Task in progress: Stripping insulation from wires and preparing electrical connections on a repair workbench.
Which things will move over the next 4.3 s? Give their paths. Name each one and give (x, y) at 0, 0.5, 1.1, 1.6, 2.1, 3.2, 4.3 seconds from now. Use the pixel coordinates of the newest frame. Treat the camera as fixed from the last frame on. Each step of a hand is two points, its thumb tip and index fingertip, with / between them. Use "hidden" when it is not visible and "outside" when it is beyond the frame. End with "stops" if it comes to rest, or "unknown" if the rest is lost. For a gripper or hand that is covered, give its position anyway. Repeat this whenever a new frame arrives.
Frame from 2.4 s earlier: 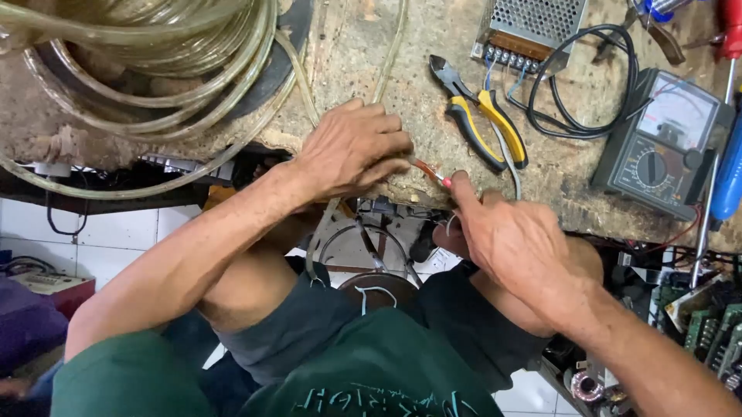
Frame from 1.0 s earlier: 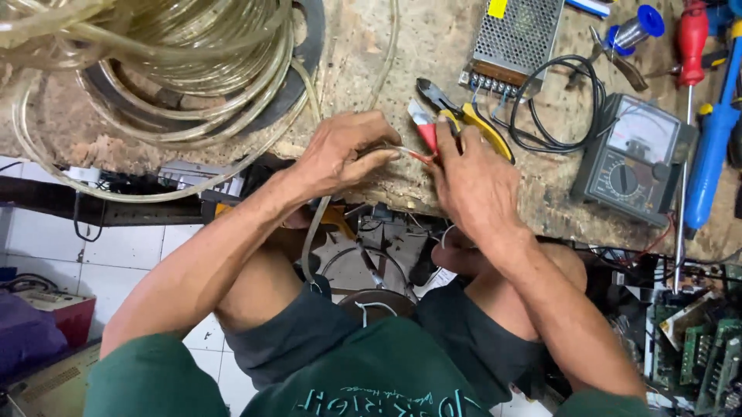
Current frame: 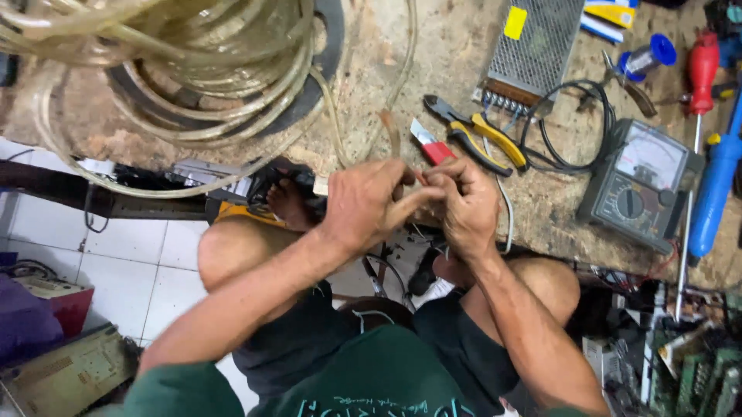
yellow and black cutting pliers: (471, 131) (471, 131) (471, 131) (475, 116) (449, 182) (409, 261) (453, 197)
clear cable with red wire ends: (415, 177) (418, 181) (400, 182) (396, 181) (390, 160) (381, 219) (399, 178)
clear spooled cable end: (391, 133) (391, 133) (391, 133) (391, 133) (391, 133) (391, 133) (367, 141)
left hand: (436, 195)/(405, 187) (425, 197)/(426, 203) (412, 197)/(415, 201) (402, 198)/(401, 207) (399, 183)/(393, 197) (385, 237)/(372, 245) (412, 204)/(376, 108)
right hand: (438, 169)/(433, 175) (438, 162)/(434, 173) (503, 147)/(504, 139) (476, 137)/(494, 135) (445, 204)/(456, 181) (431, 278)/(413, 293) (442, 223)/(475, 233)

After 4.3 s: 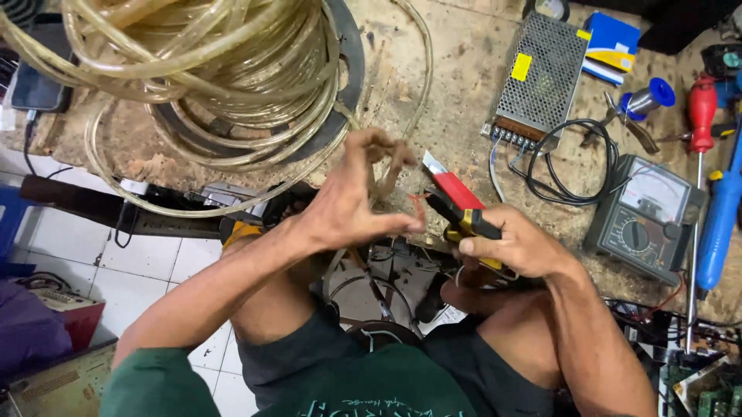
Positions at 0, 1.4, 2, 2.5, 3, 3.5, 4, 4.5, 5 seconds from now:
yellow and black cutting pliers: (464, 225) (466, 157) stops
clear cable with red wire ends: (415, 206) (410, 177) (406, 186) (414, 201) (414, 197) (411, 193) (403, 193) (410, 195) (419, 193)
clear spooled cable end: (388, 174) (372, 150) (383, 156) (378, 172) (382, 173) (372, 152) (387, 154) (383, 158) (376, 163)
left hand: (427, 231)/(395, 144) (395, 167)/(396, 182) (391, 178)/(396, 176) (408, 205)/(405, 200) (411, 208)/(410, 205) (401, 195)/(401, 182) (389, 176)/(399, 174) (399, 183)/(405, 186) (412, 186)/(411, 184)
right hand: (453, 248)/(485, 259) (423, 180)/(418, 181) (412, 191)/(410, 188) (413, 193)/(415, 206) (422, 188)/(419, 206) (424, 182)/(425, 199) (403, 196)/(403, 205) (415, 176)/(415, 167) (417, 181)/(413, 181)

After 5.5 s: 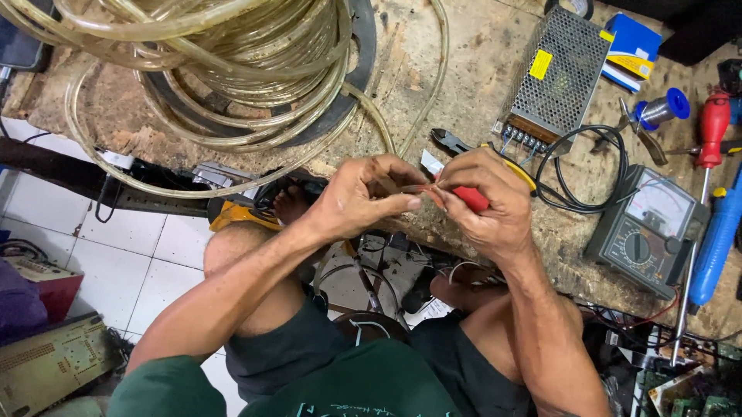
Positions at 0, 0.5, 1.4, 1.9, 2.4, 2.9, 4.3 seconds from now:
clear cable with red wire ends: (435, 193) (435, 194) (435, 186) (415, 196) (422, 180) (422, 170) (423, 171)
clear spooled cable end: (387, 156) (384, 158) (389, 167) (383, 152) (393, 148) (398, 143) (415, 148)
left hand: (422, 200)/(425, 186) (414, 196)/(414, 193) (407, 231)/(375, 222) (408, 205)/(390, 206) (404, 183)/(404, 204) (407, 169)/(412, 194) (424, 187)/(424, 200)
right hand: (437, 188)/(439, 189) (437, 193)/(440, 193) (444, 188)/(442, 185) (433, 189)/(427, 196) (447, 168)/(437, 193) (449, 156)/(435, 188) (431, 169)/(423, 170)

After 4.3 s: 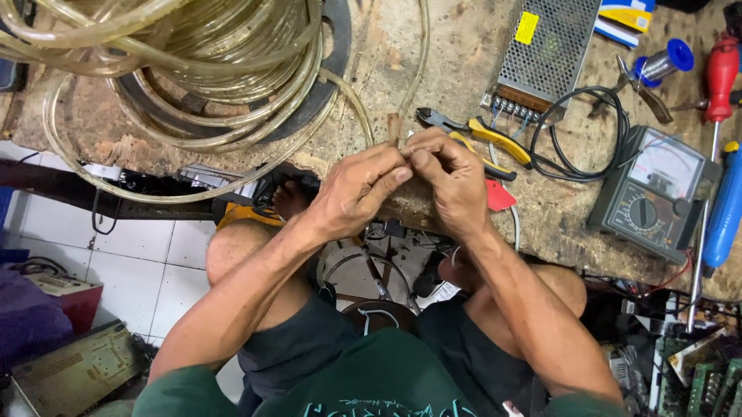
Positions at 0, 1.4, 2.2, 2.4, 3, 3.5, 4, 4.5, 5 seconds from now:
yellow and black cutting pliers: (466, 133) (470, 138) (453, 178) (448, 183) (383, 229) (365, 228) (362, 231) (346, 229) (347, 233)
clear cable with red wire ends: (405, 153) (403, 155) (399, 153) (400, 155) (363, 175) (343, 188) (338, 197) (325, 188) (321, 184)
clear spooled cable end: (392, 130) (384, 139) (374, 135) (375, 136) (362, 140) (334, 154) (310, 170) (306, 166) (306, 164)
left hand: (405, 169)/(408, 183) (394, 169)/(404, 170) (389, 163)/(401, 164) (390, 168)/(402, 170) (352, 164)/(357, 190) (332, 174)/(341, 201) (332, 198)/(339, 199) (312, 181)/(324, 185) (309, 178)/(321, 183)
right hand: (413, 149)/(407, 152) (478, 166)/(486, 157) (442, 199)/(456, 195) (433, 202)/(450, 191) (379, 236)/(386, 262) (357, 242)/(361, 260) (345, 248)/(356, 265) (344, 242)/(345, 260) (336, 261)/(351, 272)

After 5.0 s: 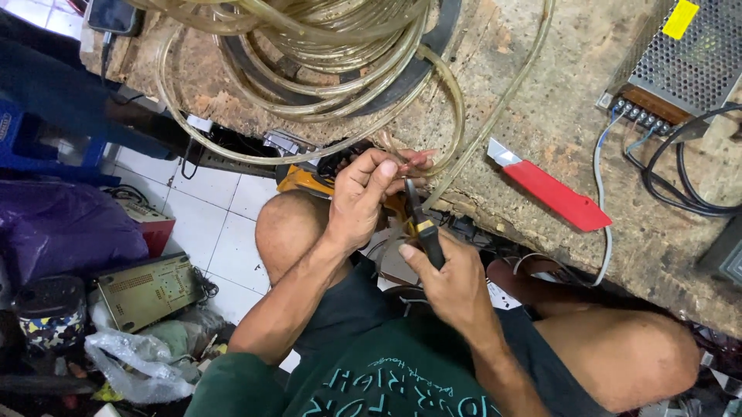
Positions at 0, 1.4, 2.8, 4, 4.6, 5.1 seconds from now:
yellow and black cutting pliers: (420, 225) (453, 195) (473, 176) (479, 170) (463, 179) (469, 176)
clear cable with red wire ends: (402, 169) (431, 140) (453, 121) (456, 118) (448, 114) (448, 120)
clear spooled cable end: (391, 146) (425, 109) (452, 86) (449, 77) (439, 74) (429, 91)
left hand: (392, 161)/(402, 168) (416, 126)/(428, 143) (435, 112)/(447, 126) (430, 104)/(444, 127) (439, 88)/(444, 117) (434, 128)/(464, 123)
right hand: (402, 249)/(414, 263) (428, 209)/(449, 227) (450, 194)/(473, 208) (459, 185)/(481, 197) (444, 186)/(450, 217) (442, 194)/(462, 220)

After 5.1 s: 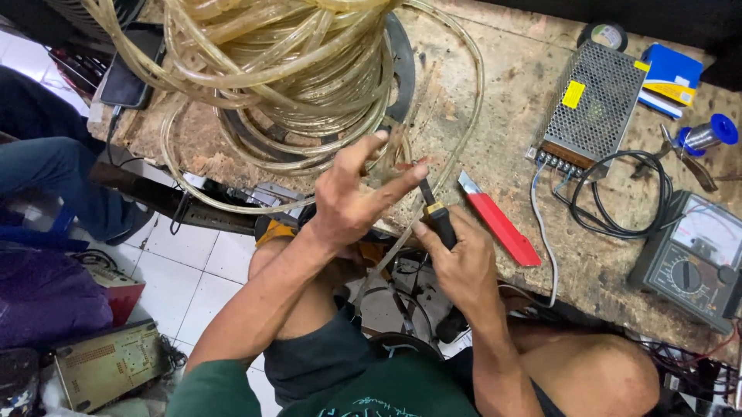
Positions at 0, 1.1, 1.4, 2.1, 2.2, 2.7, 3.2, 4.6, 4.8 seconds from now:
yellow and black cutting pliers: (434, 211) (460, 184) (459, 189) (457, 189) (458, 190) (461, 193) (459, 193) (471, 220) (480, 221)
clear cable with red wire ends: (413, 166) (431, 151) (432, 151) (434, 152) (436, 152) (436, 151) (435, 148) (440, 193) (447, 194)
clear spooled cable end: (397, 145) (403, 123) (400, 124) (399, 126) (400, 127) (401, 128) (400, 127) (410, 163) (413, 161)
left hand: (402, 173)/(424, 166) (417, 157)/(434, 151) (419, 157)/(435, 151) (424, 161)/(433, 149) (425, 162)/(434, 149) (426, 161)/(435, 150) (426, 159)/(436, 150) (466, 210)/(431, 208) (474, 210)/(440, 205)
right hand: (414, 226)/(432, 248) (465, 198)/(464, 192) (462, 208)/(466, 205) (443, 205)/(461, 204) (444, 206)/(463, 206) (464, 218)/(472, 213) (461, 208)/(465, 212) (455, 237)/(460, 245) (457, 237)/(461, 247)

